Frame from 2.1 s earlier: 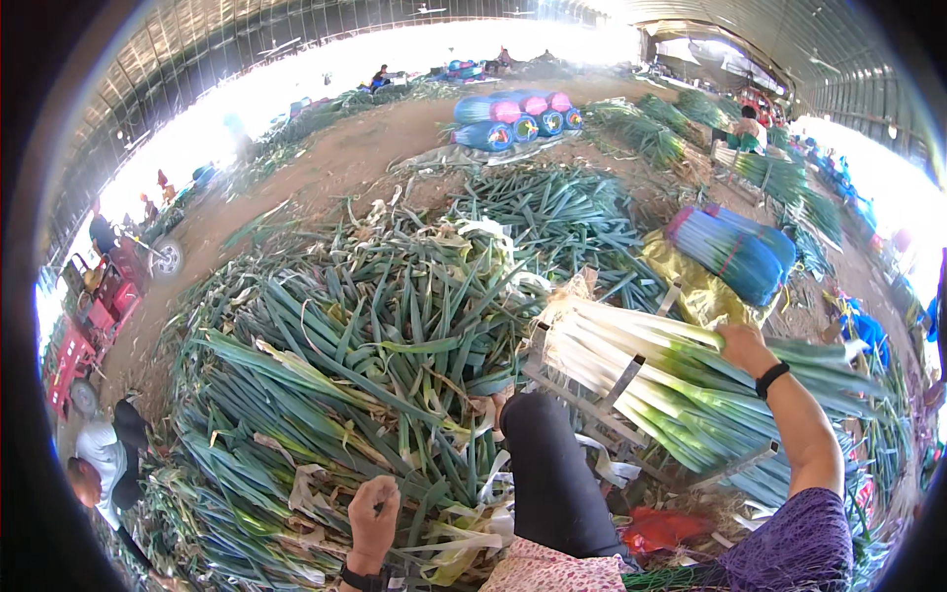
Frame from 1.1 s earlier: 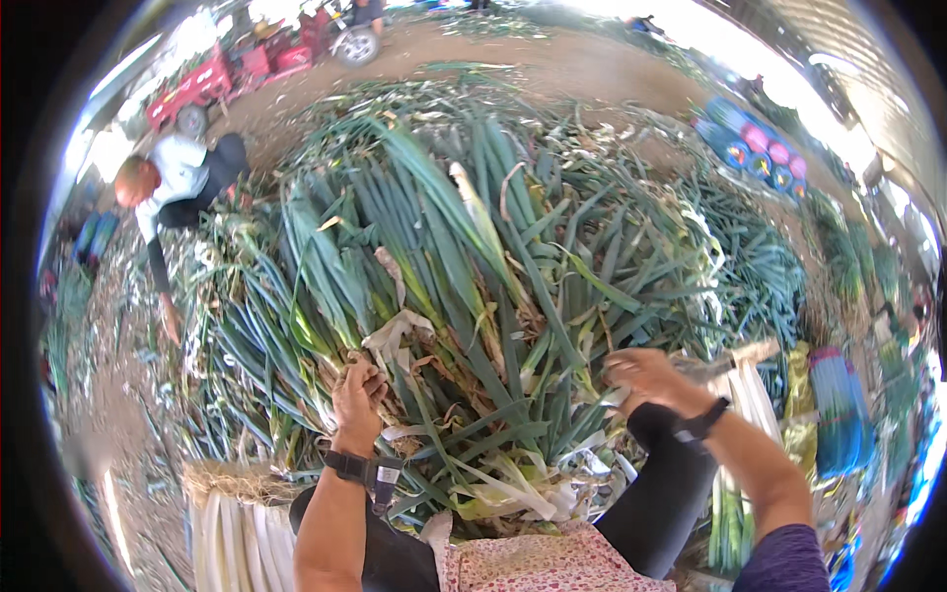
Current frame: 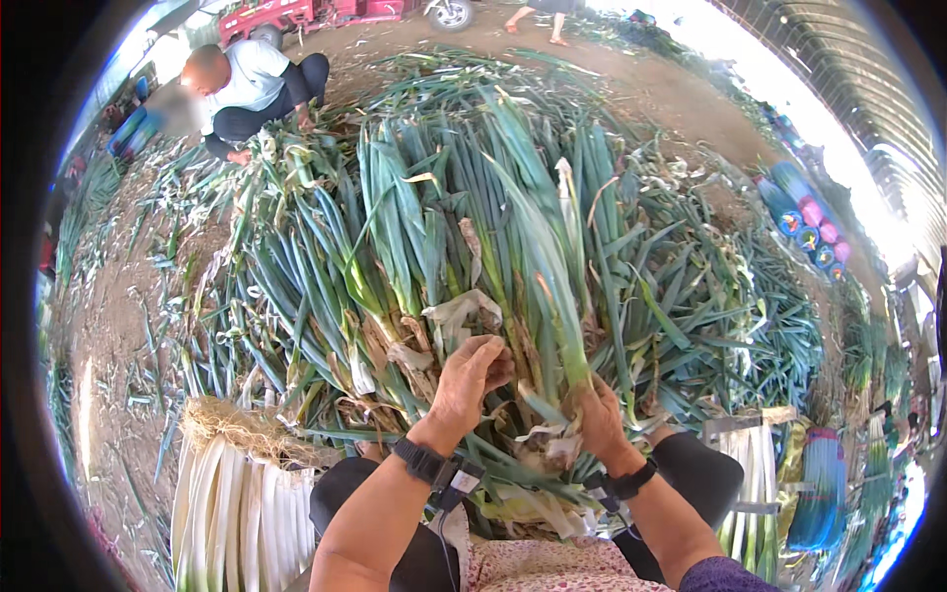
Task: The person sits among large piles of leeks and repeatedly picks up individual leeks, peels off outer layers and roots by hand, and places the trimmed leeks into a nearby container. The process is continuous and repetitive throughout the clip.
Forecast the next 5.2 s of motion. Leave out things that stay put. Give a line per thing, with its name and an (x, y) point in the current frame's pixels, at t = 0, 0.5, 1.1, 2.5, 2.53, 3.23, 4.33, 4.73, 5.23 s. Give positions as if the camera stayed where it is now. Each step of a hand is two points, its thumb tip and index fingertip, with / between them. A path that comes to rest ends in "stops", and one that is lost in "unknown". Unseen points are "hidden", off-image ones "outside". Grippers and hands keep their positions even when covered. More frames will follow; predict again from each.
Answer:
thin leek with wilted leaves: (562, 318) (578, 354) outside hidden hidden hidden hidden hidden hidden
thick leek with green leaves: hidden hidden hidden (535, 318) (536, 315) (570, 286) (397, 302) (470, 317) (423, 310)
left hand: (491, 344)/(505, 343) (537, 404)/(525, 398) (418, 318)/(415, 319) (438, 341)/(447, 339) (439, 345)/(448, 338) (465, 330)/(476, 331) (413, 308)/(442, 310) (461, 322)/(479, 315) (430, 310)/(437, 316)
right hand: (575, 383)/(563, 374) (544, 489)/(536, 463) (519, 149)/(516, 135) (531, 394)/(541, 395) (533, 394)/(542, 398) (566, 396)/(561, 389) (519, 444)/(517, 424) (471, 415)/(470, 389) (498, 470)/(496, 457)

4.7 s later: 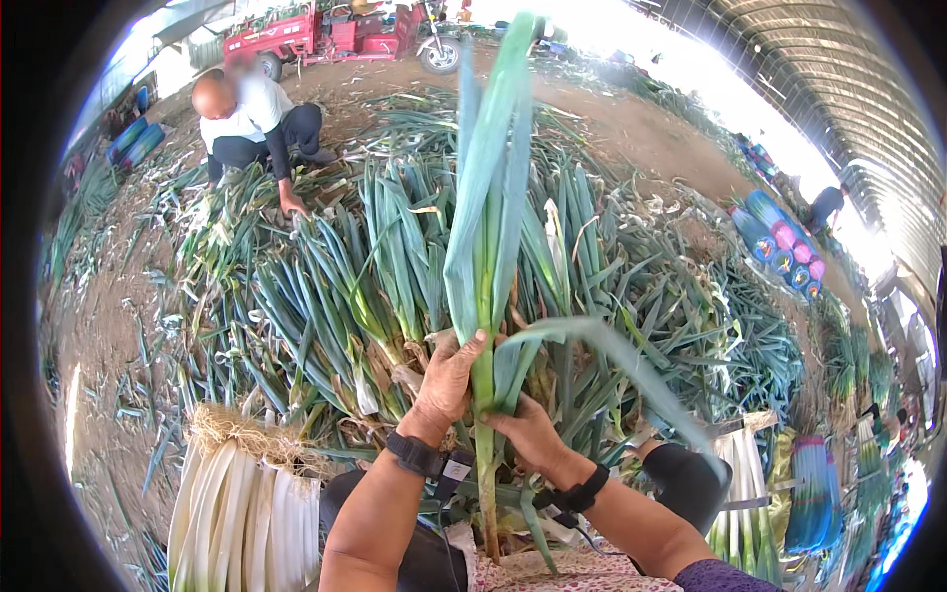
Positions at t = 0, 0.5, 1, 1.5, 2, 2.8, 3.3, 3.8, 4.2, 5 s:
thick leek with green leaves: (484, 329) (445, 322) (464, 331) (454, 330) (433, 321) (462, 323) (466, 311) (442, 308) (408, 324) (372, 323)
left hand: (480, 330)/(493, 327) (452, 321)/(456, 328) (468, 323)/(479, 323) (435, 309)/(469, 317) (410, 308)/(443, 315) (480, 337)/(486, 319) (448, 312)/(483, 316) (445, 303)/(447, 303) (405, 302)/(400, 301) (380, 301)/(339, 292)
right hand: (484, 415)/(482, 395) (504, 473)/(502, 461) (497, 399)/(486, 392) (483, 411)/(486, 384) (500, 500)/(497, 482) (492, 407)/(499, 389) (498, 381)/(503, 361) (519, 383)/(521, 379) (523, 492)/(521, 465) (542, 461)/(536, 428)

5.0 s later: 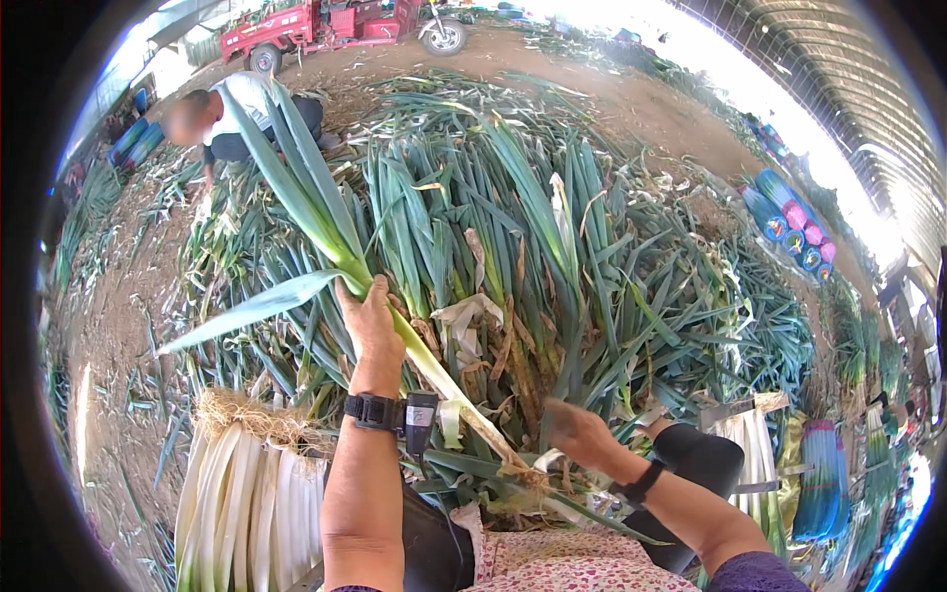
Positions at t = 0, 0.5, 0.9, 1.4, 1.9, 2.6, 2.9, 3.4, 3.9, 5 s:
thick leek with green leaves: (377, 300) (375, 311) (354, 347) (273, 363) (141, 460) (212, 575) (201, 557) hidden hidden hidden
slender leek with green leaves: hidden hidden hidden hidden hidden hidden hidden hidden (524, 325) (475, 321)
left hand: (382, 276)/(342, 269) (369, 277)/(343, 269) (342, 312)/(335, 312) (229, 297)/(233, 305) (99, 454)/(89, 445) outside outside outside (400, 308)/(405, 316) (479, 305)/(502, 299)
right hand: (549, 438)/(544, 404) (511, 516)/(497, 510) (642, 543)/(640, 540) (529, 496)/(507, 484) (588, 461)/(589, 473) (561, 458)/(562, 469) (558, 465)/(563, 471) (519, 509)/(519, 497) (518, 387)/(521, 379) (503, 366)/(500, 344)

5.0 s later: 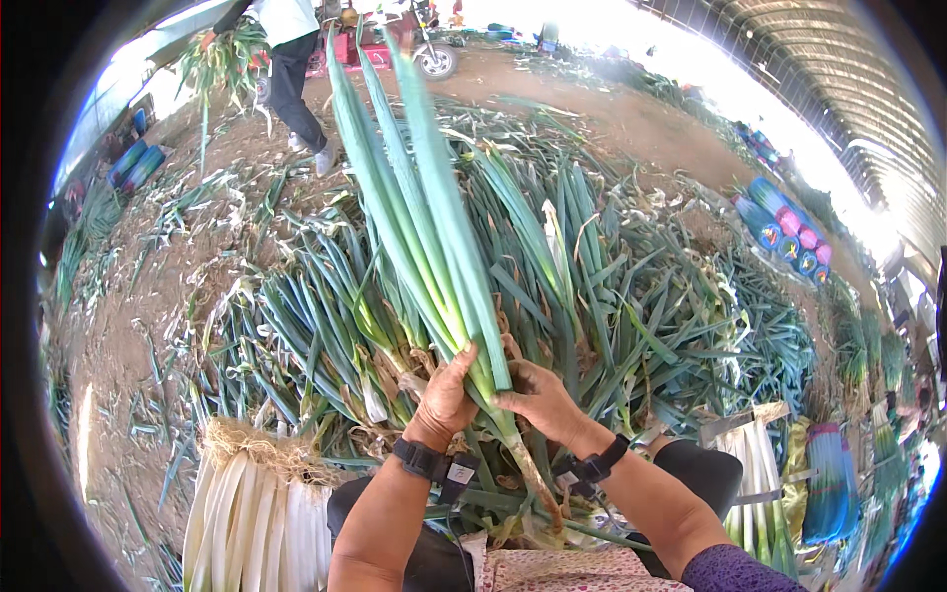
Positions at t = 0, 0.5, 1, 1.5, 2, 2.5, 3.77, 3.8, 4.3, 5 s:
slender leek with green leaves: (466, 355) (427, 339) (483, 332) (483, 354) (395, 328) (445, 324) (350, 337) (348, 342) (409, 323) (405, 323)
left hand: (469, 340)/(492, 333) (411, 321)/(436, 316) (486, 361)/(492, 338) (491, 360)/(490, 352) (411, 311)/(408, 312) (429, 319)/(460, 314) (327, 304)/(342, 306) (322, 308)/(345, 310) (411, 315)/(432, 306) (421, 312)/(422, 311)
right hand: (495, 397)/(492, 376) (573, 474)/(585, 449) (505, 412)/(508, 383) (499, 412)/(509, 390) (597, 526)/(592, 518) (491, 402)/(495, 381) (597, 505)/(597, 495) (582, 492)/(581, 481) (490, 424)/(500, 408) (487, 443)/(499, 431)

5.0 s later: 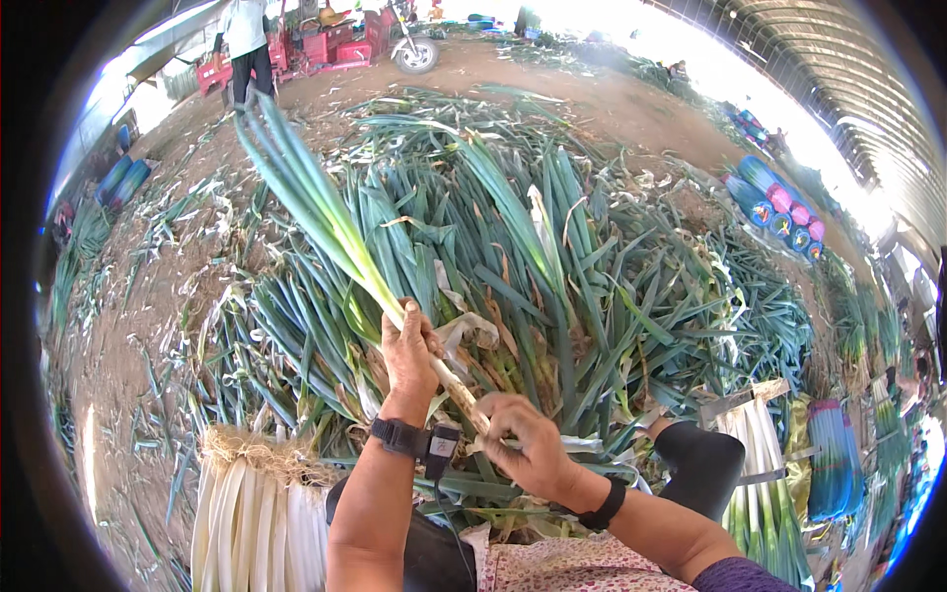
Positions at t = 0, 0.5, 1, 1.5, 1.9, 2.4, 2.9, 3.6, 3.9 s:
slender leek with green leaves: (397, 314) (412, 313) (422, 312) (345, 336) (388, 339) (370, 352) (650, 410) outside hidden
left hand: (413, 301)/(414, 301) (408, 305)/(422, 298) (417, 301)/(427, 300) (320, 294)/(326, 302) (361, 294)/(363, 300) (328, 304)/(333, 311) (617, 456)/(635, 399) (562, 441)/(566, 424) (491, 330)/(489, 336)
right hand: (485, 432)/(497, 420) (481, 399)/(480, 390) (484, 418)/(487, 411) (621, 558)/(626, 548) (557, 480)/(554, 452) (618, 555)/(612, 539) (624, 426)/(622, 399) unknown

